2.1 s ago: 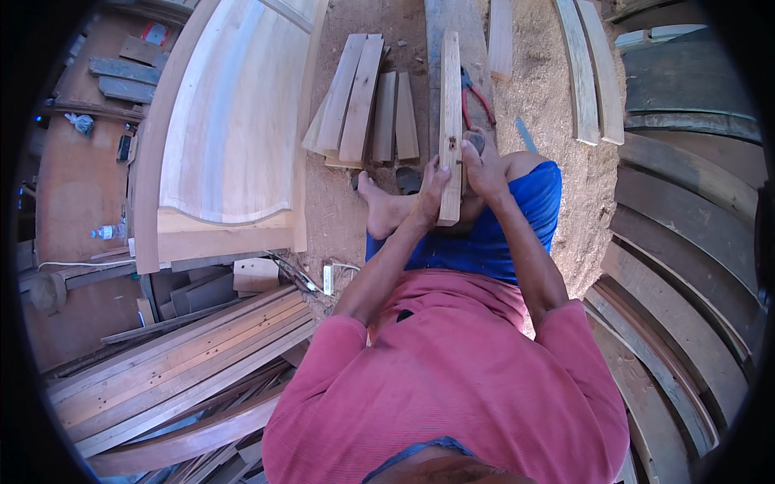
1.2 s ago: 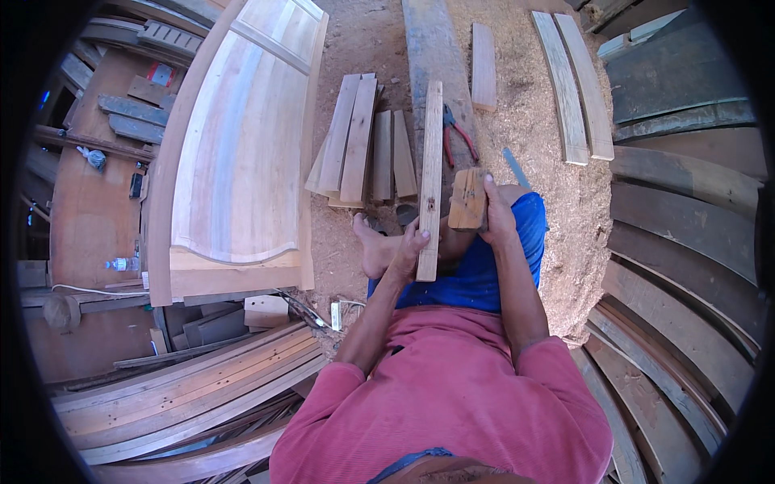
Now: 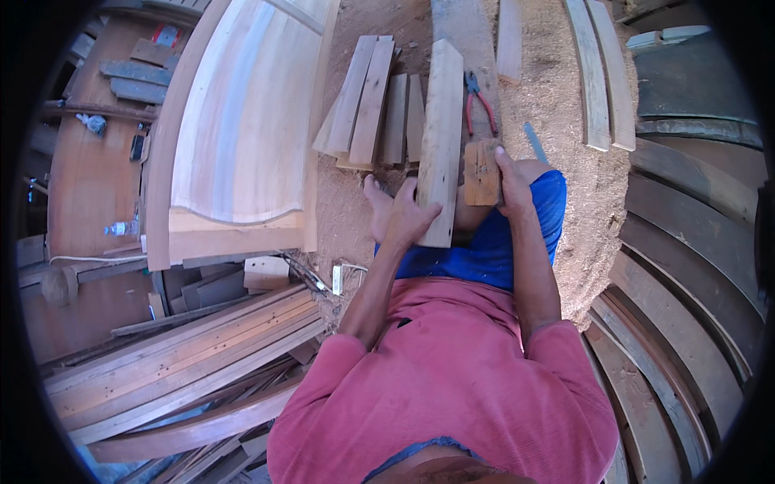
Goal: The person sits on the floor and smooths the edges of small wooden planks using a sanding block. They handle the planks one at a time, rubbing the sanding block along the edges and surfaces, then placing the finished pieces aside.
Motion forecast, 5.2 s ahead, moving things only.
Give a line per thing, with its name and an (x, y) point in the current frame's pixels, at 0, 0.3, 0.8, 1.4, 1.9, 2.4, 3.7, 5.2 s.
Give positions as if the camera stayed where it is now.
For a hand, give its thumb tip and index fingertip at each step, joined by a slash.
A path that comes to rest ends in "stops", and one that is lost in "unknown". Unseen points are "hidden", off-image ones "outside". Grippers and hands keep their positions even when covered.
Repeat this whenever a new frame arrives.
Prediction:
pale wooden plank with a knot: (441, 143) (450, 139) (452, 137) (452, 139) (459, 136) (451, 138) (453, 131) (460, 129)
brown wooden sanding block: (482, 172) (476, 181) (463, 207) (464, 204) (476, 233) (468, 221) (480, 138) (511, 140)
left hand: (444, 206)/(424, 181) (474, 186)/(432, 163) (436, 175)/(436, 162) (436, 167)/(432, 159) (462, 180)/(440, 158) (451, 185)/(438, 161) (435, 177)/(440, 158) (455, 181)/(445, 159)
right hand: (494, 150)/(477, 149) (483, 159)/(478, 149) (454, 206)/(469, 182) (454, 202)/(468, 176) (478, 221)/(476, 201) (469, 209)/(470, 186) (471, 145)/(483, 115) (530, 126)/(513, 119)

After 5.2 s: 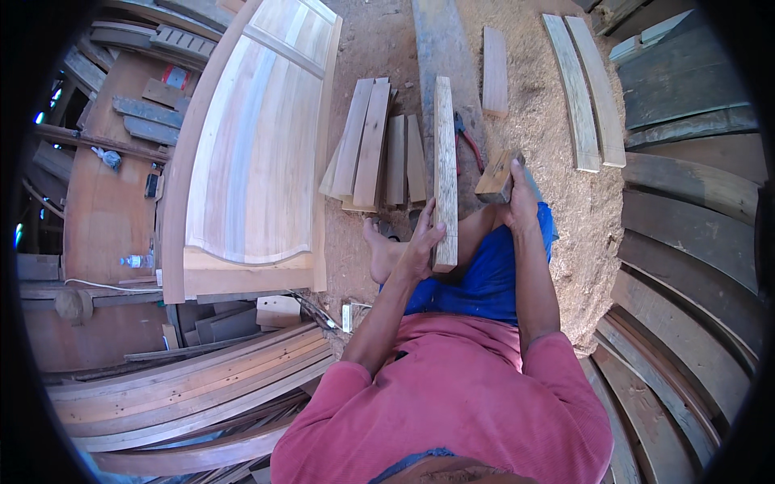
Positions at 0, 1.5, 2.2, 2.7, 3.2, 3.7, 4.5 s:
pale wooden plank with a knot: (446, 173) (392, 194) (353, 210) (372, 209) (385, 216) (392, 224) (416, 244)
left hand: (441, 223)/(435, 202) (396, 214)/(383, 165) (361, 274)/(349, 197) (377, 275)/(355, 200) (388, 274)/(365, 203) (393, 213)/(380, 189) (391, 295)/(390, 288)

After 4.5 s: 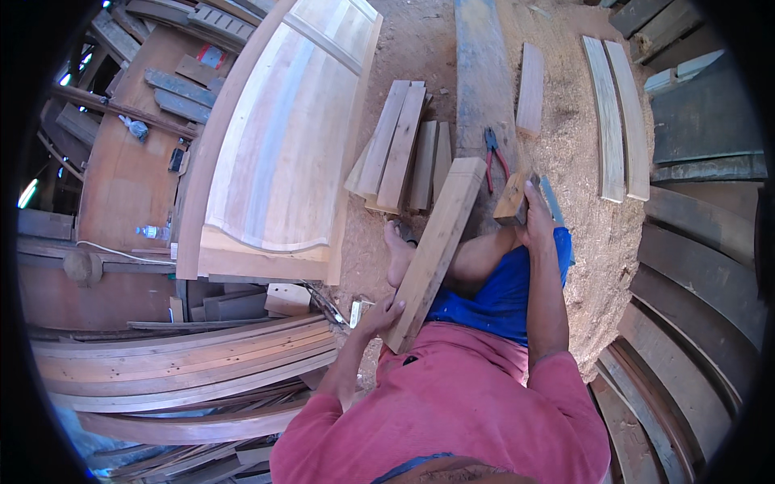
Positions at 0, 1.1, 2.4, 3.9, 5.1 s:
pale wooden plank with a knot: (436, 252) (479, 160) (479, 160) (483, 173) (472, 179)
brown wooden sanding block: (513, 198) (518, 198) (519, 197) (509, 200) (535, 242)
left hand: (404, 299)/(404, 292) (456, 178)/(486, 191) (479, 195)/(489, 178) (480, 227)/(473, 193) (453, 211)/(480, 199)
right hand: (528, 183)/(517, 177) (531, 181)/(521, 177) (530, 183)/(523, 176) (501, 205)/(508, 179) (559, 234)/(534, 219)

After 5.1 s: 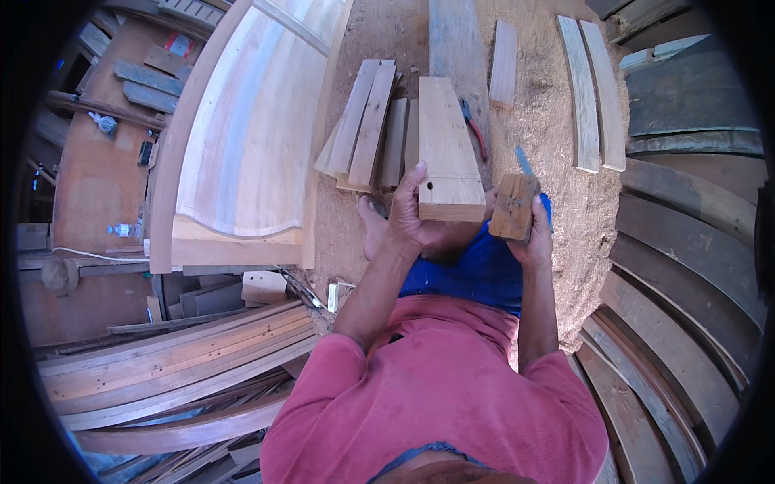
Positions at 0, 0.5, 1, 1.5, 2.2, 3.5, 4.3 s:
pale wooden plank with a knot: (447, 143) (460, 147) (472, 112) (388, 134) (374, 207) (380, 210) (386, 208)
brown wooden sanding block: (513, 207) (507, 205) (505, 204) (505, 203) (468, 182) (441, 132) (427, 150)
left hand: (429, 174)/(455, 163) (436, 172)/(440, 139) (454, 131)/(438, 100) (408, 108)/(364, 20) (362, 145)/(367, 86) (389, 146)/(362, 95) (375, 146)/(365, 106)
right hand: (538, 197)/(511, 185) (528, 196)/(503, 183) (527, 195)/(501, 183) (525, 193)/(500, 184) (490, 170)/(474, 138) (452, 125)/(467, 70) (418, 149)/(447, 90)

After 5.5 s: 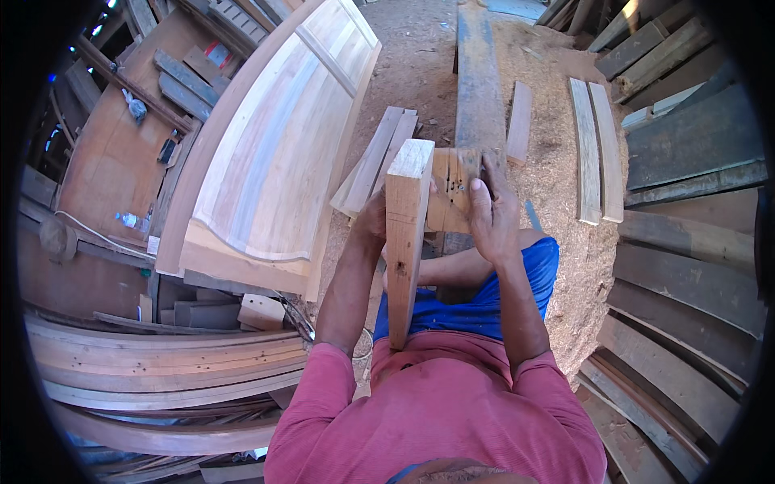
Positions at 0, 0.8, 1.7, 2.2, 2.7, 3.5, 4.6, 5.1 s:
pale wooden plank with a knot: (406, 236) (417, 236) (420, 238) (419, 238) (416, 238) (414, 236) (439, 237) (535, 120)
brown wooden sanding block: (458, 190) (463, 191) (462, 196) (462, 196) (463, 193) (471, 217) stops
left hand: (397, 181)/(428, 170) (404, 177)/(436, 178) (401, 177)/(437, 176) (403, 175)/(437, 175) (407, 176)/(438, 184) (418, 203)/(416, 179) (437, 260)/(431, 223) (465, 294)/(463, 256)
right hand: (478, 183)/(484, 157) (475, 190)/(473, 181) (477, 192)/(475, 186) (478, 192)/(479, 188) (489, 190)/(489, 168) (479, 219)/(490, 202) (424, 280)/(443, 239) (546, 107)/(565, 112)

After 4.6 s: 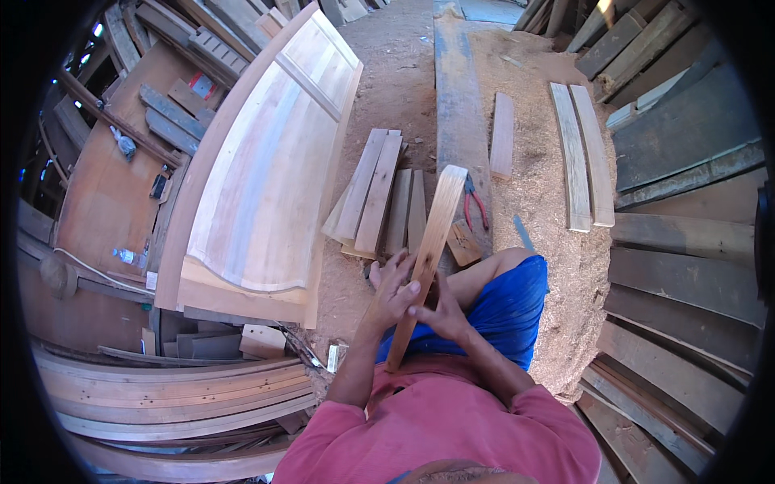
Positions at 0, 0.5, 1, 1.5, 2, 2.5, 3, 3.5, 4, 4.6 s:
pale wooden plank with a knot: (429, 260) (518, 132) (521, 140) (521, 140) (521, 140) (521, 140) (521, 140) (521, 140) (521, 140) hidden
brown wooden sanding block: (464, 243) (464, 243) (464, 243) (464, 243) (458, 247) (455, 242) (455, 243) (461, 230) (472, 153) (464, 125)
left hand: (421, 291)/(415, 253) (452, 321)/(450, 282) (410, 332)/(406, 307) (422, 287)/(417, 262) (422, 297)/(417, 283) (406, 298)/(397, 286) (407, 289)/(399, 284) (408, 291)/(402, 285) (405, 277)/(398, 270) (400, 259)/(388, 252)
right hand: (410, 310)/(428, 267) (525, 122)/(546, 124) (498, 209)/(498, 208) (478, 207)/(484, 202) (453, 266)/(463, 224) (454, 262)/(456, 222) (454, 262)/(458, 223) (462, 246)/(470, 207) (472, 164)/(480, 138) (460, 130)/(467, 114)

